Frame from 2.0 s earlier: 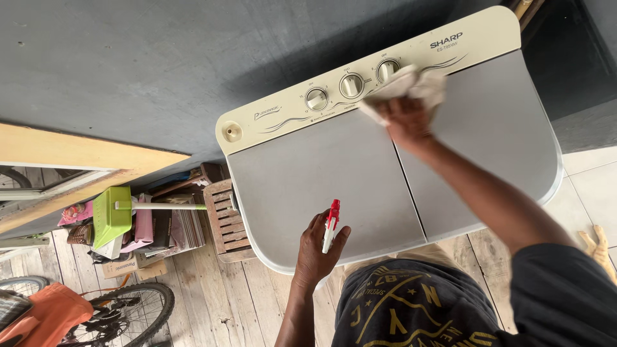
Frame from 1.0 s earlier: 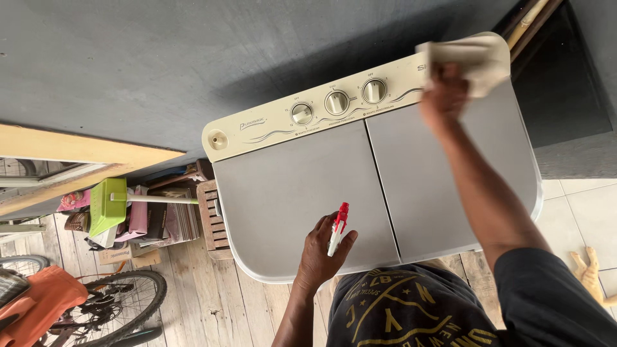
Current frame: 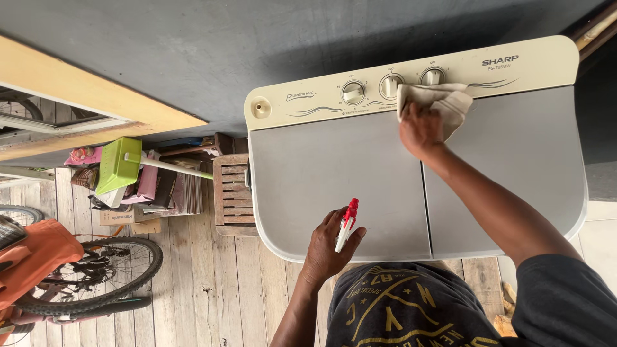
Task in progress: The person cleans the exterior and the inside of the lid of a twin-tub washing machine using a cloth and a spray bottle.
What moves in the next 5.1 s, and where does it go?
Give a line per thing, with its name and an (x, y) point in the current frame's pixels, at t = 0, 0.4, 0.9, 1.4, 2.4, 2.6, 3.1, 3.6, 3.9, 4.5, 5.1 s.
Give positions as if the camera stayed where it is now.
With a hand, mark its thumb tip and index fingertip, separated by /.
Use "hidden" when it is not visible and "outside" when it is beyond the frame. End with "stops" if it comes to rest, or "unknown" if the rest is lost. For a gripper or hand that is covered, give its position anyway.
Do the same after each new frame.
off-white cleaning cloth: (436, 104) (435, 107) (398, 95) (396, 86) (498, 132) (362, 134) (470, 140) (309, 162) (442, 138) (474, 168) (444, 215)
white spray bottle with red nozzle: (347, 225) (337, 230) (329, 230) (325, 227) (284, 233) (275, 238) (268, 239) (265, 248) (270, 255) (287, 284) (308, 310)
left hand: (366, 230)/(350, 209) (354, 235)/(342, 214) (346, 235)/(335, 213) (343, 234)/(331, 212) (299, 238)/(293, 217) (290, 243)/(284, 224) (282, 244)/(277, 224) (278, 254)/(273, 232) (285, 260)/(278, 240) (303, 286)/(293, 269) (324, 314)/(313, 296)
right hand: (408, 117)/(410, 104) (401, 123)/(406, 92) (369, 111)/(370, 85) (370, 103)/(368, 77) (456, 142)/(462, 130) (339, 147)/(350, 122) (434, 160)/(435, 138) (313, 186)/(302, 181) (406, 162)/(397, 148) (459, 196)/(445, 181) (438, 248)/(418, 235)

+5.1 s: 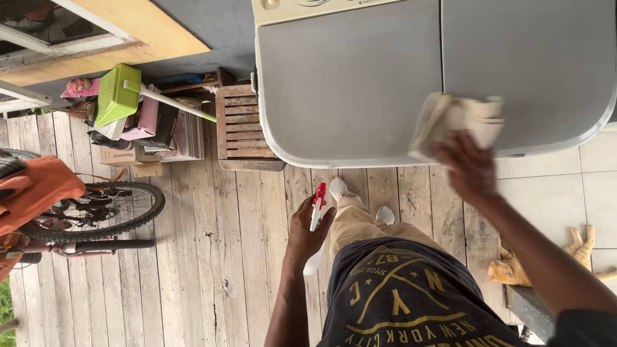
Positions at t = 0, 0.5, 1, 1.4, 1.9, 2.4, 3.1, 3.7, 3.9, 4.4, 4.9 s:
off-white cleaning cloth: (457, 125) (292, 136) (327, 140) (281, 39) (273, 23) (273, 50) (427, 26) (485, 38) (372, 52) (438, 32) (480, 28)
white spray bottle with red nozzle: (317, 207) (297, 189) (270, 145) (257, 137) (254, 127) (252, 125) (288, 127) (293, 123) (296, 121) (298, 120) (289, 111)
left hand: (333, 209)/(323, 195) (314, 189)/(302, 175) (286, 146)/(276, 133) (271, 136)/(262, 124) (270, 129)/(261, 112) (268, 127)/(260, 114) (296, 129)/(290, 123) (300, 126)/(291, 123) (304, 125)/(294, 122) (308, 122)/(296, 122) (302, 112)/(293, 107)
right hand: (447, 161)/(428, 147) (307, 175)/(281, 163) (334, 174)/(313, 162) (280, 74)/(264, 57) (266, 58)/(253, 41) (286, 71)/(268, 64) (395, 57)/(400, 34) (447, 70)/(444, 50) (355, 93)/(342, 74) (413, 64)/(412, 38) (440, 62)/(444, 36)

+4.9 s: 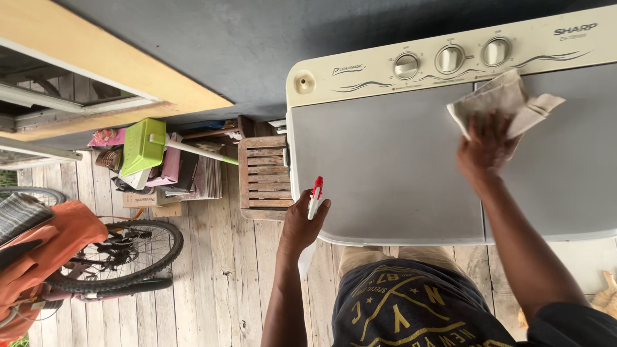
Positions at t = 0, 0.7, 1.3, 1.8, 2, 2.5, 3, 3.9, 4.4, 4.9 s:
off-white cleaning cloth: (501, 108) (477, 113) (482, 135) (366, 199) (486, 203) (332, 174) (342, 68) (337, 89) (420, 112) (487, 124)
white spray bottle with red nozzle: (314, 199) (284, 193) (266, 192) (266, 195) (268, 196) (257, 212) (261, 228) (304, 222) (330, 200) (342, 195)
left hand: (328, 201)/(318, 192) (298, 192)/(292, 180) (282, 189)/(277, 175) (282, 194)/(277, 181) (284, 194)/(280, 181) (272, 209)/(266, 195) (277, 224)/(269, 212) (320, 218)/(311, 205) (347, 201)/(340, 185) (359, 196)/(353, 181)
right hand: (461, 137)/(464, 114) (446, 143)/(449, 120) (449, 163)/(444, 142) (383, 234)/(356, 222) (458, 238)/(447, 218) (327, 209)/(310, 195) (331, 90)/(310, 78) (337, 104)/(306, 86) (403, 129)/(399, 102) (455, 119)/(463, 97)

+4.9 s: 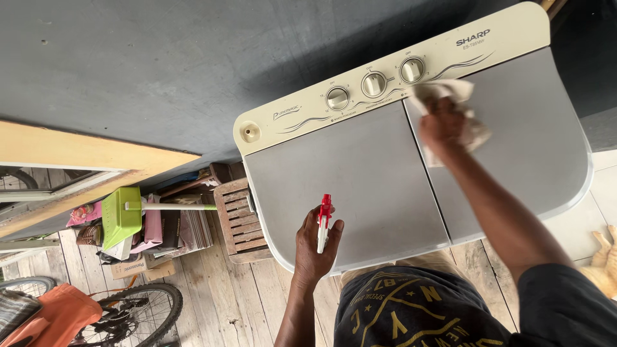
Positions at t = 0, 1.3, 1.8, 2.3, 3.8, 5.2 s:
off-white cleaning cloth: (447, 116) (311, 127) (405, 111) (308, 103) (450, 31) outside
white spray bottle with red nozzle: (323, 224) (332, 235) (325, 229) (314, 249) (384, 202) (396, 191)
left hand: (340, 221)/(331, 207) (348, 229)/(335, 216) (342, 225)/(329, 211) (329, 242)/(314, 227) (402, 198)/(388, 184) (414, 185)/(398, 172)
right hand: (417, 117)/(419, 95) (311, 156)/(294, 141) (393, 139)/(385, 117) (299, 127)/(286, 107) (431, 57)/(416, 49) (500, 31)/(488, 24)

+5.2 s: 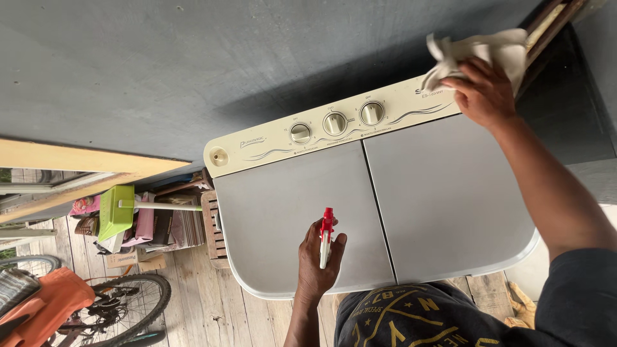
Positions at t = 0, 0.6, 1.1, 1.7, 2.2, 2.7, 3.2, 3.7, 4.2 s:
off-white cleaning cloth: (479, 61) (446, 110) (420, 125) (377, 128) (372, 129) (335, 135) (335, 132) (301, 137) (272, 170)
white spray bottle with red nozzle: (326, 238) (336, 236) (324, 240) (300, 247) (295, 256) (292, 255) (278, 261) (269, 262) (251, 267)
left hand: (343, 235)/(332, 219) (353, 235)/(344, 219) (342, 241)/(334, 224) (317, 247)/(308, 231) (311, 256)/(302, 238) (307, 256)/(299, 239) (293, 262)/(284, 245) (283, 263)/(275, 246) (265, 267)/(256, 250)
right hand: (458, 90)/(447, 83) (421, 125)/(423, 108) (395, 126)/(396, 96) (360, 127)/(370, 102) (359, 121)/(367, 100) (319, 127)/(323, 108) (321, 127)/(328, 119) (286, 134)/(293, 119) (256, 176)/(244, 158)

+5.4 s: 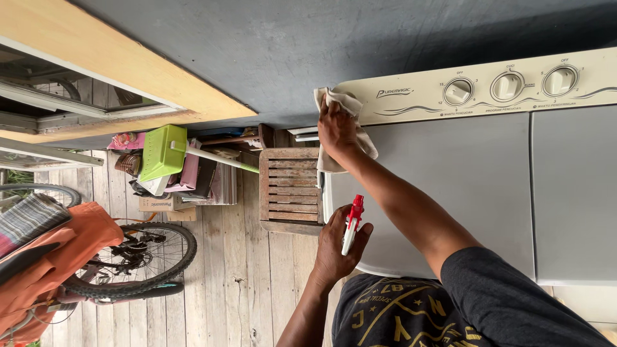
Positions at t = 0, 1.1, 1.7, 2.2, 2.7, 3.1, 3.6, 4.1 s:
off-white cleaning cloth: (342, 123) (350, 125) (498, 149) (416, 170) outside (430, 217) outside (372, 232)
white spray bottle with red nozzle: (352, 225) (340, 231) (358, 221) (369, 222) (402, 239) (405, 260) (384, 283) (347, 319)
left hand: (369, 227)/(359, 206) (359, 230)/(350, 211) (378, 221)/(370, 204) (389, 223)/(381, 204) (421, 236)/(413, 219) (426, 255)/(413, 239) (403, 282)/(394, 262) (365, 314)/(356, 296)
right hand: (331, 119)/(329, 93) (326, 142)/(317, 123) (472, 157)/(464, 144) (398, 186)/(391, 164) (614, 161)/(613, 140) (417, 239)/(397, 234) outside (366, 258)/(336, 251)

